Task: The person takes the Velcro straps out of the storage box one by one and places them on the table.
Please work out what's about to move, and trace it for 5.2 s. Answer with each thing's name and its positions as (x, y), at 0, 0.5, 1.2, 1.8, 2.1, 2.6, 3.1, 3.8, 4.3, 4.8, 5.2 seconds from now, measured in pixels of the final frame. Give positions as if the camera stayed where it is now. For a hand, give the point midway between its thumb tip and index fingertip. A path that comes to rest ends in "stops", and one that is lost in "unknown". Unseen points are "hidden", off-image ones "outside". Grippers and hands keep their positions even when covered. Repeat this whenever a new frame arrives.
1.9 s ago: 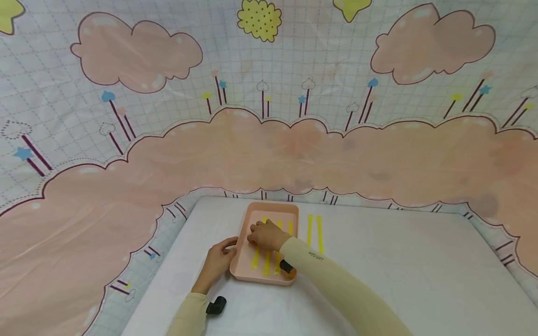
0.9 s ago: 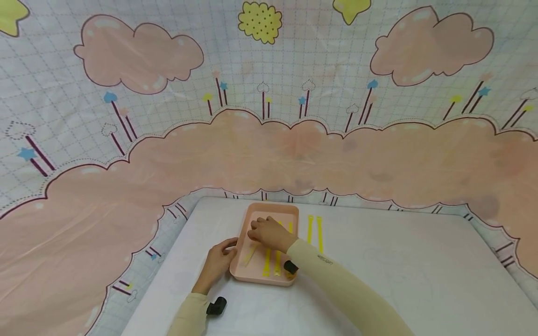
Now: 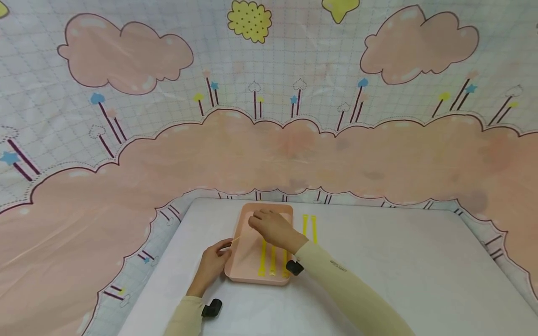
yellow Velcro strap: (253, 231) (261, 223) (272, 224) (279, 227) (287, 229) (298, 229) (316, 226) (328, 228) (329, 235) (323, 238) (323, 239)
right hand: (248, 227) (255, 222) (261, 216) (276, 218) (285, 219) (301, 220) (314, 219) (322, 221) (323, 225) (322, 229) (321, 231)

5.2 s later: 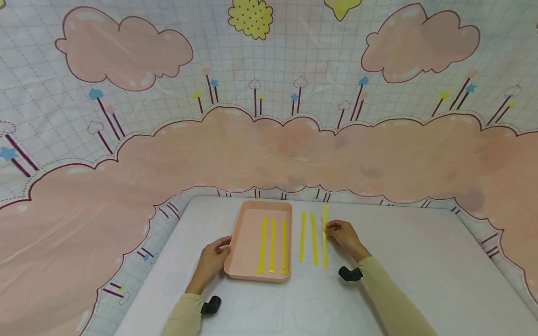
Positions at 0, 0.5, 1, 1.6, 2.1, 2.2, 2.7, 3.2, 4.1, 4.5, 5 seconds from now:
right hand: (320, 229) (321, 229) (320, 230) (318, 232) (309, 233) (308, 233) (294, 230) (279, 231) (259, 243) (255, 247) (252, 247)

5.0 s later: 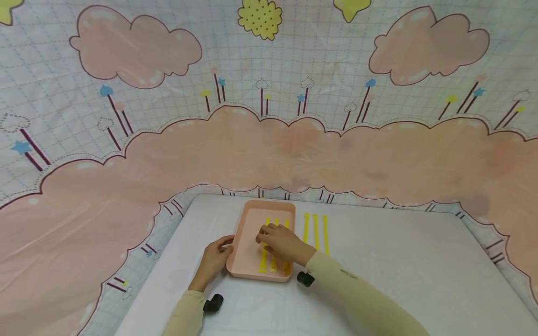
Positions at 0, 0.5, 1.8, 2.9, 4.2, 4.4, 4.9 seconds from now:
yellow Velcro strap: (265, 246) (265, 247) (264, 248) (263, 243) (282, 231) (284, 236) (291, 229)
right hand: (256, 246) (256, 248) (255, 247) (253, 241) (270, 223) (273, 222) (285, 219)

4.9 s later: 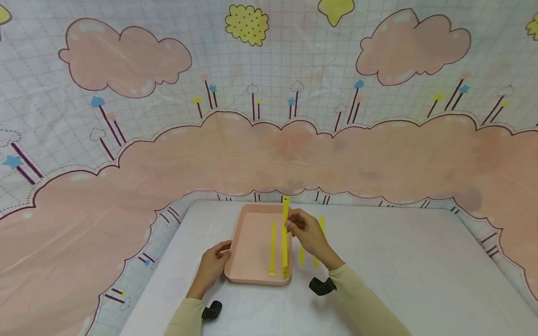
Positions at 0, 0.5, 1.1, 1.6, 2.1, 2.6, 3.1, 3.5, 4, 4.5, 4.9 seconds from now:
yellow Velcro strap: (286, 231) (299, 232) (318, 235) (331, 237) (336, 238) (335, 238) (333, 239) stops
right hand: (280, 221) (294, 222) (314, 226) (327, 228) (332, 228) (330, 228) (329, 231) (329, 232) (330, 232) (332, 229) (332, 228)

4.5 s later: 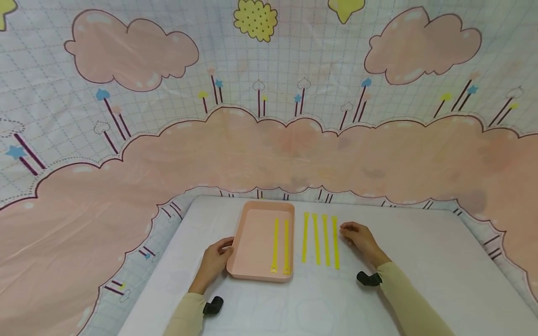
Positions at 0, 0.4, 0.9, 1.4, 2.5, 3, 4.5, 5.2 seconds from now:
right hand: (334, 228) (335, 227) (328, 231) (317, 236) (285, 235) (274, 241) (264, 247) (262, 248)

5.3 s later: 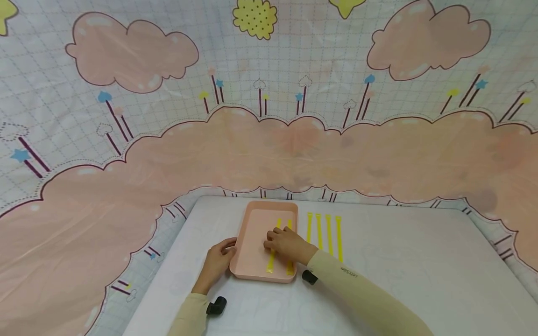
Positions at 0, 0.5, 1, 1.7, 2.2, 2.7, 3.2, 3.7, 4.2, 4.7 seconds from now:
yellow Velcro strap: (274, 248) (273, 248) (271, 249) (271, 243) (274, 236) (279, 233) (283, 234) (290, 233) (300, 235) (312, 237)
right hand: (265, 249) (263, 248) (262, 247) (262, 241) (266, 236) (268, 230) (274, 227) (283, 223) (293, 223) (306, 225)

